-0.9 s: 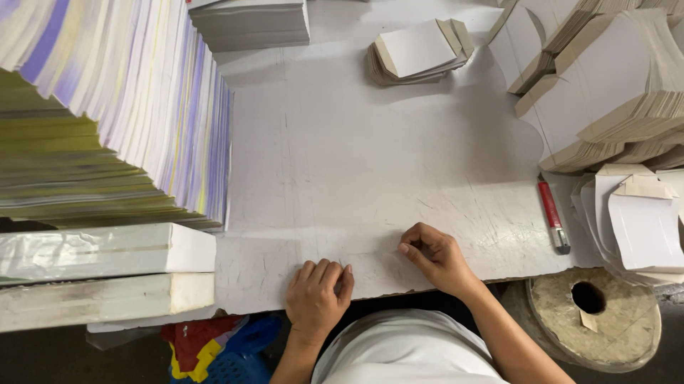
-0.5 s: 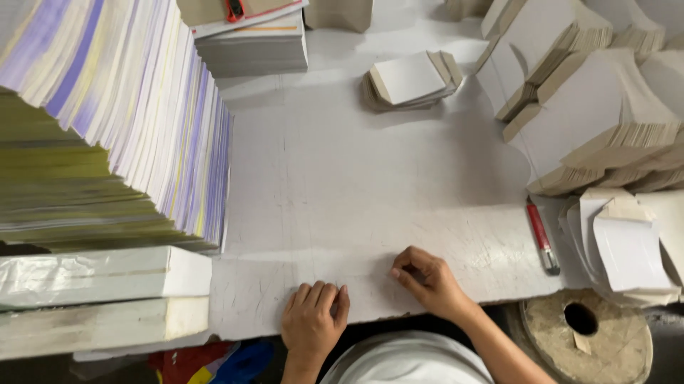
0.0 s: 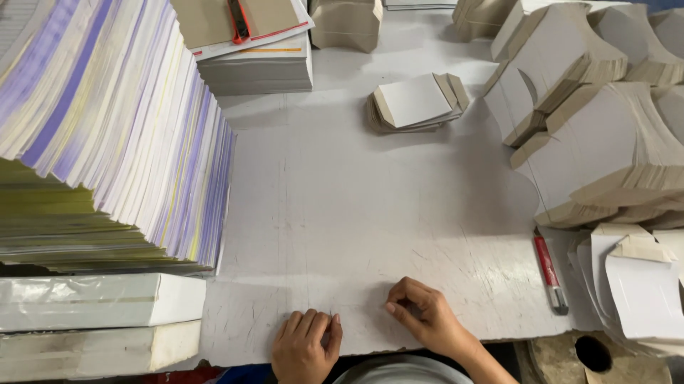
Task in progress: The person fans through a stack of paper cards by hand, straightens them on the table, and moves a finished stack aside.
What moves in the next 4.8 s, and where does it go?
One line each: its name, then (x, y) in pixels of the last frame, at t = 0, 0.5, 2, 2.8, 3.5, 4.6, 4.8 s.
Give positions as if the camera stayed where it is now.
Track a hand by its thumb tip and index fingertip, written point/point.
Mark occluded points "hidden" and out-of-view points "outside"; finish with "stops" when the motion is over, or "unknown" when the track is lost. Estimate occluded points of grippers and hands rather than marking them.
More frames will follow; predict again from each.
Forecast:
left hand: (334, 314)/(325, 331) (335, 313)/(327, 330) (346, 327)/(335, 343) (350, 320)/(341, 337) (425, 350)/(436, 288) (469, 322)/(468, 261) (477, 318)/(474, 259)
right hand: (387, 306)/(390, 309) (386, 302)/(387, 304) (389, 301)/(392, 300) (396, 301)/(399, 301) (451, 279)/(452, 268) (480, 258)/(481, 255) (485, 259)/(488, 256)

